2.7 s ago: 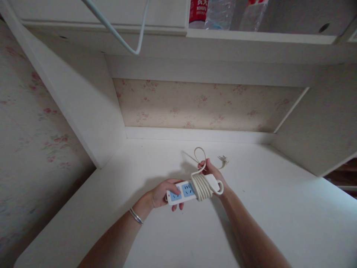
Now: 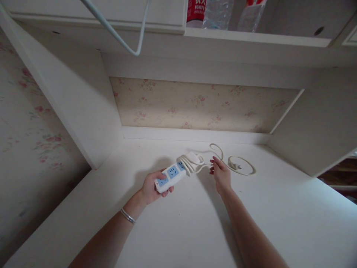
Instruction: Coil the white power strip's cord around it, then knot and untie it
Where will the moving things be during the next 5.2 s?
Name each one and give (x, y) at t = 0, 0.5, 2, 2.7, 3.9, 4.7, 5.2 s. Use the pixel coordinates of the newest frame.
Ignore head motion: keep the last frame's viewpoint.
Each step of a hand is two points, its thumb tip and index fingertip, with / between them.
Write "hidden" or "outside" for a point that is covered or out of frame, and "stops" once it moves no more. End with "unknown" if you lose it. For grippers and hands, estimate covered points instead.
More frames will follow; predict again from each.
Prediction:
white power strip with cord: (176, 171) (183, 189) (181, 176) (184, 198) (185, 192) (126, 154) (126, 156)
left hand: (167, 176)/(174, 173) (175, 192)/(183, 185) (174, 181)/(181, 175) (173, 198)/(183, 194) (166, 194)/(181, 188) (123, 157)/(124, 154) (124, 158)/(125, 159)
right hand: (213, 163)/(213, 158) (231, 160)/(234, 158) (219, 159)/(220, 157) (226, 157)/(230, 157) unknown

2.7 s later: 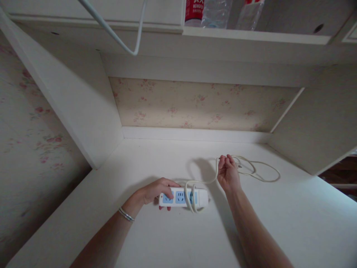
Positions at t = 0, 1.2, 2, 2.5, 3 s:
white power strip with cord: (184, 197) (185, 191) (126, 154) (126, 156) (125, 158)
left hand: (172, 198)/(183, 193) (166, 194)/(181, 187) (123, 158)/(123, 155) (124, 158)/(125, 159) (126, 161)/(120, 156)

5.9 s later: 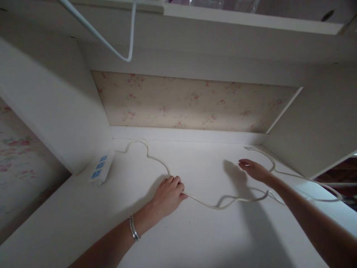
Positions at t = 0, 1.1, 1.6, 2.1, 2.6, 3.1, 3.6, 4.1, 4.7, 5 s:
white power strip with cord: (101, 168) (92, 170) (89, 171) (86, 171) (88, 170) (90, 171) stops
left hand: (186, 194)/(183, 193) (115, 141)/(120, 143) (123, 148)/(128, 147) (159, 169)/(163, 170) (162, 173)/(167, 179) (173, 186)/(174, 195) (173, 188)/(177, 188) stops

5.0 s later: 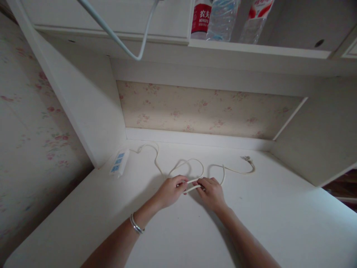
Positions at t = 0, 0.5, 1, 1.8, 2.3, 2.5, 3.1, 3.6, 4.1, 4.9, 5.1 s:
white power strip with cord: (119, 163) (119, 163) (119, 163) (119, 163) (120, 157) (119, 158) (137, 147) (174, 167) (172, 174) (184, 200) (183, 198)
left hand: (188, 184)/(190, 184) (188, 185)/(191, 185) (189, 188)/(192, 188) (196, 196)/(200, 201) (130, 161)/(123, 155) (122, 164)/(115, 160) (141, 154)/(135, 145) (176, 176)/(173, 162) (167, 181)/(172, 167) (183, 211)/(185, 192) (180, 209)/(184, 189)
right hand: (196, 184)/(196, 186) (194, 199)/(193, 199) (197, 196)/(202, 201) (204, 188)/(208, 198) (245, 176)/(248, 182) (267, 178)/(270, 184) (233, 185)/(236, 193) (183, 159)/(180, 151) (176, 184)/(182, 184) (182, 165)/(193, 177) (184, 162)/(190, 176)

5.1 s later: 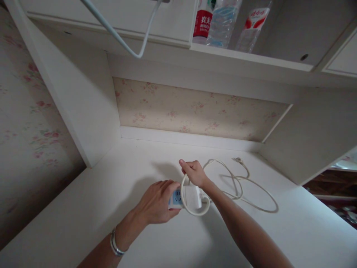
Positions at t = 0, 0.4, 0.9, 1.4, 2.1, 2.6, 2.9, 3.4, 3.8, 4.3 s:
white power strip with cord: (179, 197) (177, 190) (167, 176) (168, 177) (168, 178) (168, 177) (168, 178) (166, 176) (158, 170) (159, 182)
left hand: (176, 208)/(181, 188) (176, 199)/(177, 178) (172, 182)/(166, 163) (172, 184)/(167, 166) (172, 184)/(168, 165) (172, 184)/(167, 167) (172, 185)/(167, 167) (172, 183)/(166, 165) (164, 176)/(156, 161) (161, 191)/(165, 174)
right hand: (181, 162)/(186, 176) (180, 162)/(180, 176) (174, 180)/(172, 183) (175, 185)/(175, 185) (175, 185)/(175, 185) (175, 186)/(175, 185) (175, 186)/(175, 185) (175, 187)/(175, 184) (174, 189)/(176, 190) (187, 171)/(186, 173)

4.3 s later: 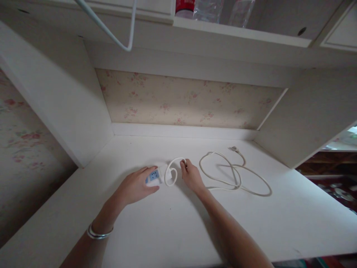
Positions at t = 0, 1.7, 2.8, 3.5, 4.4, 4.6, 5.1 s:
white power strip with cord: (154, 176) (130, 179) (130, 178) (129, 180) (123, 175) (124, 168) (113, 175)
left hand: (156, 185)/(159, 168) (178, 146)/(180, 152) (201, 166)/(200, 166) (193, 140)/(192, 145) (156, 127)/(155, 131) (149, 126)/(145, 132) (190, 125)/(191, 133)
right hand: (182, 163)/(181, 165) (248, 163)/(246, 165) (215, 156)/(216, 163) (213, 167)/(217, 161) (260, 148)/(264, 156) (270, 148)/(275, 157) (212, 148)/(216, 148)

